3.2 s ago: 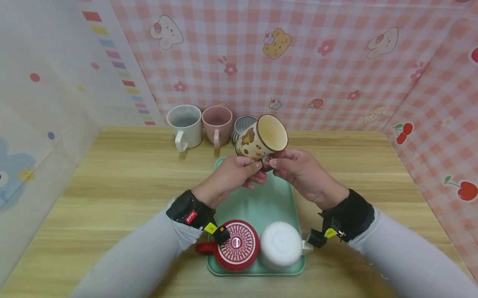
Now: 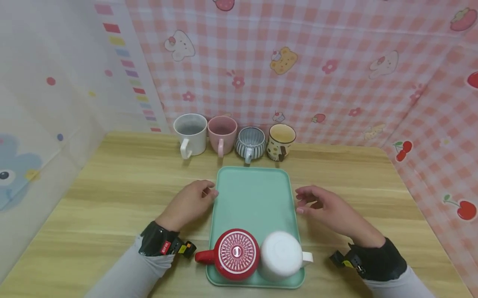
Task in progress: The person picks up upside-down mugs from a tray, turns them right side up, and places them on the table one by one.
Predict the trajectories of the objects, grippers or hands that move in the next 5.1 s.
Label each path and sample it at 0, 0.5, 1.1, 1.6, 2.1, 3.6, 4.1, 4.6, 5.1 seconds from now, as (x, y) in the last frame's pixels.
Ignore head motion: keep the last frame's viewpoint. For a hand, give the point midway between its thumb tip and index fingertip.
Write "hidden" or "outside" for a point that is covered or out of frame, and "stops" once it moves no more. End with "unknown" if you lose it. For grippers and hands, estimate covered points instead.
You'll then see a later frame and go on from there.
white mug with steel interior: (281, 256) (281, 256) (281, 256) (281, 255) (281, 254) (279, 162) (271, 151) (268, 151) (266, 147)
left hand: (216, 187) (216, 188) (215, 186) (213, 181) (213, 181) (215, 183) (216, 182) (227, 179) (252, 176)
right hand: (292, 198) (297, 229) (301, 254) (300, 255) (301, 253) (295, 175) (284, 164) (280, 163) (274, 166)

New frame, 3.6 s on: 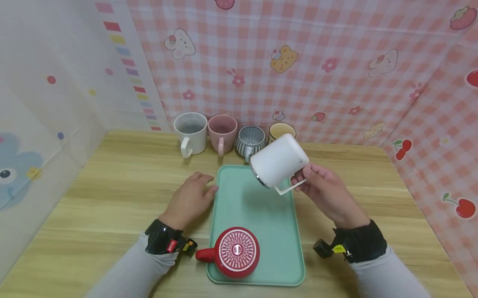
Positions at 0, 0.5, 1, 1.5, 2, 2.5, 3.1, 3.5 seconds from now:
white mug with steel interior: (279, 161) (271, 149) (269, 149) (266, 146) (267, 144) (270, 147) (283, 134) hidden
left hand: (216, 182) (216, 181) (227, 178) (252, 174) (257, 166) (259, 170) (277, 153) unknown
right hand: (295, 174) (284, 163) (280, 162) (274, 164) (262, 168) (257, 174) (263, 187) unknown

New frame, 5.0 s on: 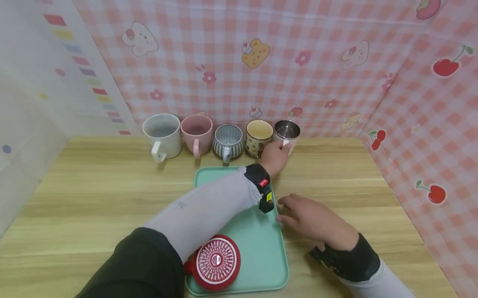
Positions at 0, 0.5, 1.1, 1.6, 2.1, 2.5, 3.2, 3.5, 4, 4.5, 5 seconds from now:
red mug with white interior: (217, 263) (217, 263) (217, 263) (217, 263) (217, 263) (217, 263) (216, 262) (216, 262) (223, 259) (225, 254) (227, 246)
left hand: (284, 148) (281, 157) (241, 171) (204, 188) (203, 194) (209, 215) (201, 253) (193, 260) (198, 260) (201, 253) (204, 239)

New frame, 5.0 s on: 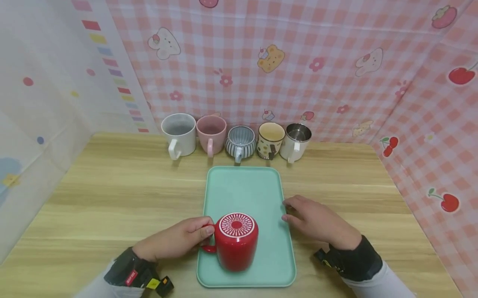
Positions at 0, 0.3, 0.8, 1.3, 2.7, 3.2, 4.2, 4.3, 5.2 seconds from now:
red mug with white interior: (237, 242) (240, 233) (248, 194) (252, 174) (254, 177) (255, 180) (317, 144) (325, 141) (328, 143)
left hand: (216, 233) (216, 224) (224, 196) (231, 185) (254, 198) (259, 204) (220, 194) (217, 197) (216, 203)
right hand: (280, 208) (280, 208) (280, 208) (274, 207) (259, 201) (263, 202) (317, 162) (324, 158) (327, 151)

